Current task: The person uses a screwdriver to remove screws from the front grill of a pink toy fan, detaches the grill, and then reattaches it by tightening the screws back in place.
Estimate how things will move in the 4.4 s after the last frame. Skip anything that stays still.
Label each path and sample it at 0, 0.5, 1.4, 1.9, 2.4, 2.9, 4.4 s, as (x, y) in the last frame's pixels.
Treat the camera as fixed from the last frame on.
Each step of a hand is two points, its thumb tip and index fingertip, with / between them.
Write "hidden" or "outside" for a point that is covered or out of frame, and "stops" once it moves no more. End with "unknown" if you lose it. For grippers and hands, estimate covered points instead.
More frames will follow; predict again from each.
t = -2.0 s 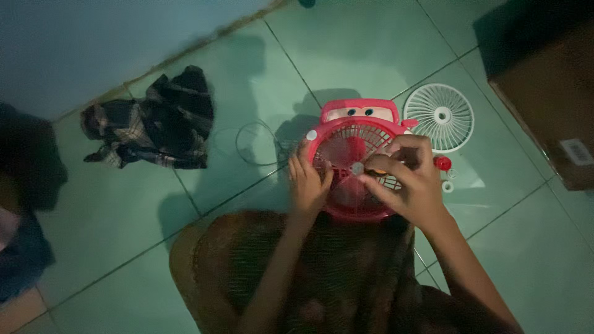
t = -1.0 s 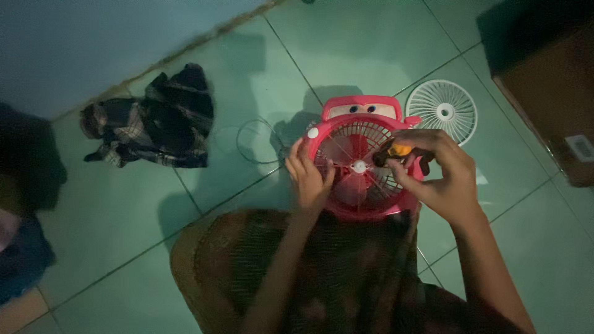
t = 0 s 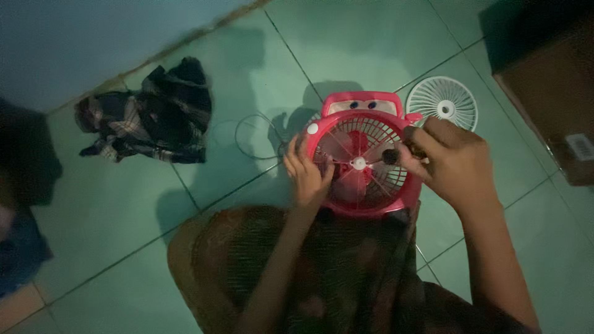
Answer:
right hand: (398, 149)/(418, 145) (410, 173)/(418, 138) (409, 166)/(399, 145) (384, 176)/(401, 147) (387, 170)/(390, 157) (396, 168)/(401, 147) (404, 141)/(412, 129)

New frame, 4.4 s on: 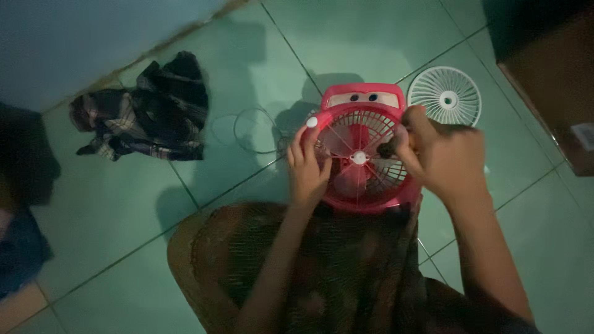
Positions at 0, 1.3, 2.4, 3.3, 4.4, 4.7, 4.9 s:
left hand: (330, 158)/(313, 127) (329, 159)/(307, 128) (329, 152)/(301, 126) (342, 162)/(329, 162) (340, 155)/(307, 121) stops
right hand: (405, 133)/(412, 121) (385, 157)/(409, 140) (379, 155)/(382, 141) (386, 158)/(398, 146) (382, 155)/(403, 133) (391, 158)/(399, 137) (394, 158)/(396, 138)

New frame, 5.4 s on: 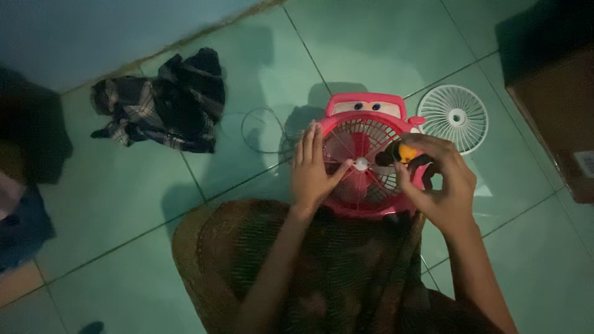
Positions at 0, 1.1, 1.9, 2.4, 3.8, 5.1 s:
left hand: (350, 162)/(316, 126) (351, 165)/(331, 129) stops
right hand: (398, 165)/(414, 143) (395, 170)/(392, 144) (400, 161)/(398, 135) (392, 161)/(407, 140) (412, 171)/(403, 150) (392, 170)/(410, 145)

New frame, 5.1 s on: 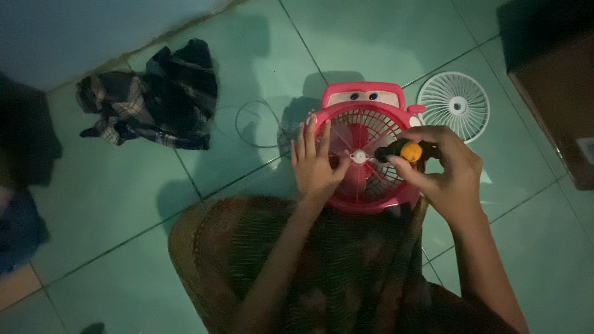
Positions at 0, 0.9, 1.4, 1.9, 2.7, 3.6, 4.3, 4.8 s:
left hand: (346, 156)/(325, 120) (341, 162)/(305, 135) (351, 153)/(331, 118) (348, 150)/(332, 119) (353, 153)/(323, 117) (352, 153)/(324, 118) (353, 153)/(331, 118) (352, 153)/(329, 119)
right hand: (391, 161)/(410, 134) (401, 154)/(410, 135) (404, 161)/(403, 131) (389, 156)/(405, 131) (402, 165)/(393, 139) (394, 159)/(400, 143) (403, 147)/(407, 126) (380, 150)/(392, 130)

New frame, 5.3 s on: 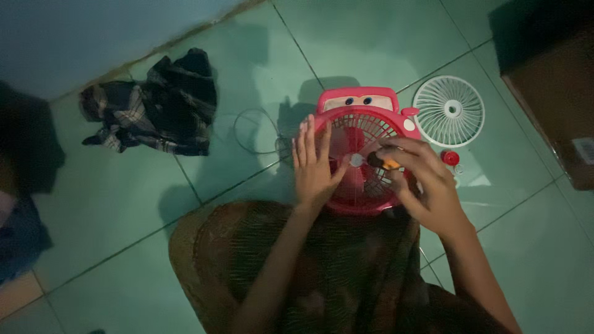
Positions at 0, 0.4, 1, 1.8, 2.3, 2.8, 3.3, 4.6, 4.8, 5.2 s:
black and orange screwdriver: (381, 161) (388, 162) (390, 153) (390, 147) (388, 155) (388, 150) (398, 156) (388, 147) (385, 151) (388, 155)
right hand: (393, 174)/(385, 156) (390, 162)/(393, 151) (410, 156)/(405, 143) (391, 153)/(419, 130) (383, 161)/(406, 145) (395, 155)/(408, 137) (400, 147)/(430, 144) (376, 150)/(401, 127) (377, 166)/(394, 128) (395, 145)/(409, 124)

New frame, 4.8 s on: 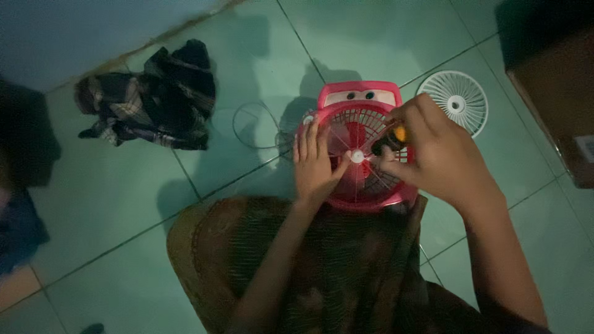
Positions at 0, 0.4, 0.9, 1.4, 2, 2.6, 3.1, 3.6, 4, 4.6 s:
black and orange screwdriver: (388, 141) (390, 146) (398, 142) (390, 152) (418, 145) (408, 149) (368, 157) (406, 143) (408, 143) (402, 148)
right hand: (380, 156)/(397, 118) (397, 136)/(412, 115) (387, 137)/(420, 114) (377, 155)/(398, 129) (415, 133)/(429, 131) (398, 151)/(417, 138) (352, 166)/(374, 144) (391, 142)/(411, 132) (394, 144)/(413, 132) (388, 147)/(408, 140)

